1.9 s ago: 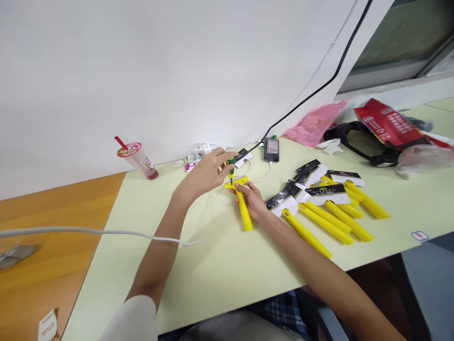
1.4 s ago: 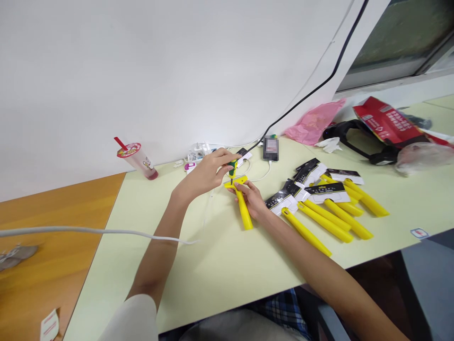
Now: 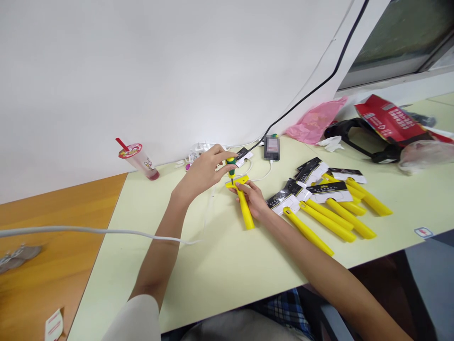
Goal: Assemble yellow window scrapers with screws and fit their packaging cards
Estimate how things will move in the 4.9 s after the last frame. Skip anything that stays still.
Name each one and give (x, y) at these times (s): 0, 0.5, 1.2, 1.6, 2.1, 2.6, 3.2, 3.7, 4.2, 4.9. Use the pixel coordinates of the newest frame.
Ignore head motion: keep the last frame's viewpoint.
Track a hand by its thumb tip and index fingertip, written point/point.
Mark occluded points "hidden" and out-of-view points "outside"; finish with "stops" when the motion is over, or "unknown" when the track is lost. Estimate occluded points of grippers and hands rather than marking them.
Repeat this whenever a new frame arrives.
green and yellow screwdriver: (231, 167) (231, 167) (231, 166) (228, 165) (219, 162) (205, 176) (205, 179) (201, 170) (216, 166) (225, 169)
left hand: (234, 165)/(240, 160) (227, 164)/(241, 159) (236, 167)/(236, 161) (229, 164)/(233, 158) (221, 159)/(224, 153) (210, 170)/(205, 166) (211, 174)/(207, 170) (207, 164)/(201, 161) (221, 160)/(216, 153) (229, 165)/(227, 160)
right hand: (234, 184)/(244, 184) (234, 183)/(244, 183) (234, 184)/(244, 184) (234, 183)/(244, 183) (234, 183)/(243, 183) (234, 183)/(243, 184) (234, 183)/(243, 183) (234, 182)/(244, 184) (227, 190)/(233, 187) (223, 195)/(229, 191)

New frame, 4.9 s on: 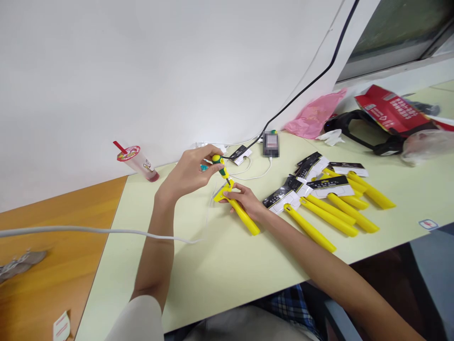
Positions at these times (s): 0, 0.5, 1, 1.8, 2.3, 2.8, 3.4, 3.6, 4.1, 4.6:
green and yellow screwdriver: (221, 169) (221, 169) (223, 172) (227, 172) stops
left hand: (225, 164)/(224, 159) (225, 165)/(224, 160) (227, 169)/(229, 163) (223, 169)/(239, 165) (233, 170)/(243, 163) (231, 167)/(240, 164) (235, 167)/(236, 163) (235, 166)/(235, 163) (227, 168)/(242, 167) (235, 168)/(236, 161)

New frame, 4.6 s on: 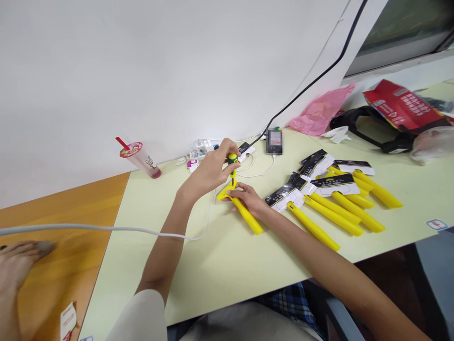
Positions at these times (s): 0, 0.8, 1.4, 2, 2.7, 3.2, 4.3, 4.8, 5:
left hand: (239, 165)/(239, 158) (228, 165)/(238, 162) (232, 166)/(242, 161) (235, 166)/(231, 166) (227, 167)/(240, 166) (227, 166)/(243, 163) (238, 167)/(242, 157) (234, 169)/(241, 167) (237, 165)/(237, 166)

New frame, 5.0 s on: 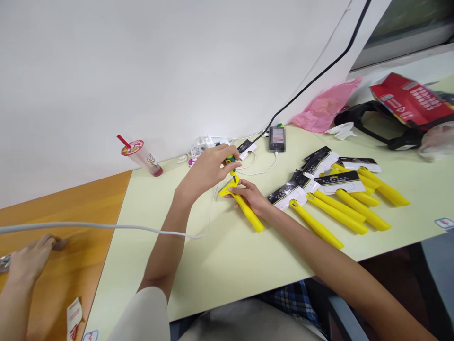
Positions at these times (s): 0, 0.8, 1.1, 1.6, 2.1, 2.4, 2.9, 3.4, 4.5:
green and yellow screwdriver: (233, 167) (238, 170) (240, 165) (220, 173) (221, 161) (225, 165) (228, 166) stops
left hand: (239, 162)/(239, 164) (236, 169)/(248, 164) (261, 161)/(245, 166) (240, 167)/(217, 179) (243, 139)/(222, 162) (251, 150)/(226, 168) (253, 151)/(229, 169) (255, 160)/(239, 167) (239, 166)/(242, 161)
right hand: (227, 188)/(235, 185) (227, 190)/(235, 185) (226, 191)/(233, 186) (223, 203)/(225, 197) (229, 185)/(237, 183) (231, 183)/(238, 181) (231, 184)/(237, 181) (231, 186)/(235, 182) (233, 183)/(240, 181)

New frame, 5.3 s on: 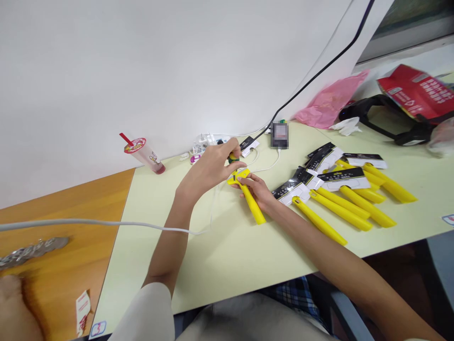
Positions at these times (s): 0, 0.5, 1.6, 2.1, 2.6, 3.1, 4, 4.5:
left hand: (243, 163)/(241, 159) (236, 157)/(235, 155) (232, 159)/(240, 157) (230, 161)/(243, 159) (239, 157)/(240, 160) (242, 165)/(244, 165) (245, 157)/(239, 151) (249, 160)/(243, 156)
right hand: (236, 179)/(243, 177) (236, 179)/(243, 177) (235, 179)/(244, 177) (235, 177)/(245, 177) (236, 177)/(245, 176) (235, 180)/(242, 178) (229, 186)/(236, 182) (230, 187)/(236, 182)

